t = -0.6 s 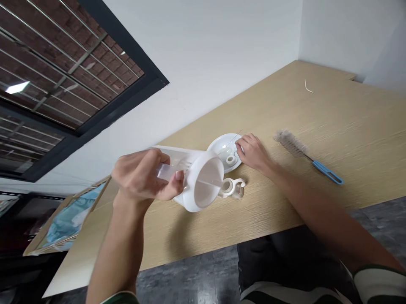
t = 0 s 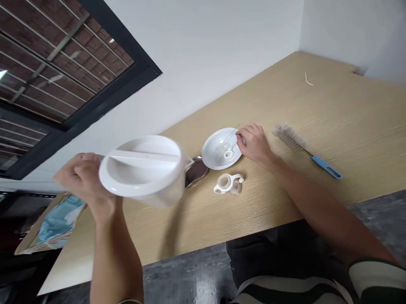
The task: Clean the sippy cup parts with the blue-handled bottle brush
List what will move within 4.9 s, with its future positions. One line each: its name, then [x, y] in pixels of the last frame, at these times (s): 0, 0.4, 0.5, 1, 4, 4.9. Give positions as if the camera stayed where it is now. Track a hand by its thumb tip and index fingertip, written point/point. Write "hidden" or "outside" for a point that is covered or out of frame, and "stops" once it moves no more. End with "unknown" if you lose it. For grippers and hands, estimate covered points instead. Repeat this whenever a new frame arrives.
clear plastic pitcher with white lid: [151, 176] [168, 155] [190, 146] hidden [133, 199] [133, 199]
blue-handled bottle brush: [306, 151] [306, 151] [306, 151] [306, 151] [301, 150] [255, 129]
clear plastic sippy cup cap: hidden hidden hidden hidden [219, 150] [196, 146]
left hand: [97, 157]/[94, 172] [161, 142]/[145, 145] [186, 129]/[172, 131] unknown
right hand: [239, 136]/[236, 138] [242, 133]/[239, 135] [243, 133]/[240, 135] [248, 125]/[245, 126] [314, 163]/[331, 148] [266, 138]/[269, 141]

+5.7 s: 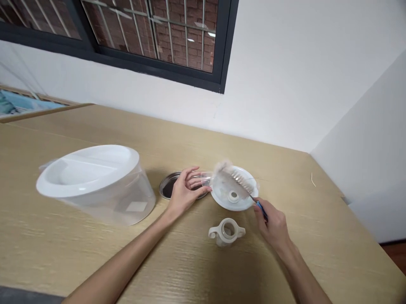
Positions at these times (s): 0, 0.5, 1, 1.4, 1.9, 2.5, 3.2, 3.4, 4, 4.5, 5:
blue-handled bottle brush: [246, 190] [251, 184] [245, 190] [248, 187] [245, 194] [244, 193] [244, 194] [244, 193] [245, 194] stops
left hand: [211, 188]/[198, 169] [213, 188]/[207, 175] stops

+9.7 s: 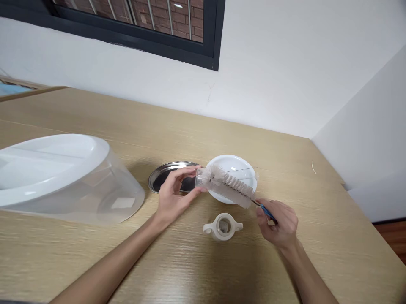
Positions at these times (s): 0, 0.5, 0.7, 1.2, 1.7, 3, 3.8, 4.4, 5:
clear plastic sippy cup cap: [201, 178] [203, 179] [202, 177] [198, 178] [197, 182] [202, 189] [201, 187] stops
left hand: [202, 188]/[194, 172] [204, 190]/[194, 172] [205, 189]/[193, 168] [205, 190]/[195, 169] [207, 192]/[199, 174] [209, 197]/[205, 180] [209, 196]/[203, 177] stops

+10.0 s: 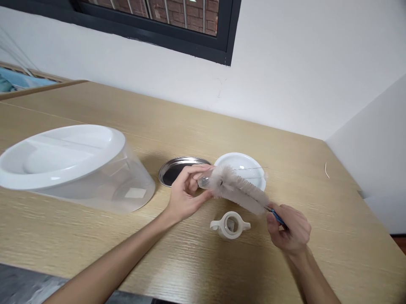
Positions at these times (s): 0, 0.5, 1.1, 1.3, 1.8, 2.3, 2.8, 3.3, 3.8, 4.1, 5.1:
blue-handled bottle brush: [254, 199] [257, 196] [273, 190] [258, 200] [256, 203] [258, 207] [262, 198] [270, 195] [262, 195] [255, 195] [256, 191]
clear plastic sippy cup cap: [205, 180] [205, 176] [216, 190] [214, 188] [214, 188] [212, 186] [214, 185] [214, 185] [219, 191] [225, 196] [215, 182]
left hand: [216, 192]/[208, 171] [205, 187]/[209, 168] [218, 202]/[217, 176] [220, 200]/[216, 178] [218, 196]/[218, 178] [215, 194]/[214, 175] [217, 198]/[215, 175] [218, 198]/[214, 174] [222, 204]/[220, 183] [226, 208]/[225, 193] [219, 196]/[207, 178]
right hand: [270, 213]/[267, 207] [272, 210]/[268, 206] [280, 207]/[278, 203] [273, 214]/[270, 209] [272, 216]/[268, 210] [271, 217]/[269, 212] [274, 213]/[270, 210] [279, 211]/[277, 208] [273, 210]/[271, 207] [267, 212]/[265, 208] [270, 208]/[265, 203]

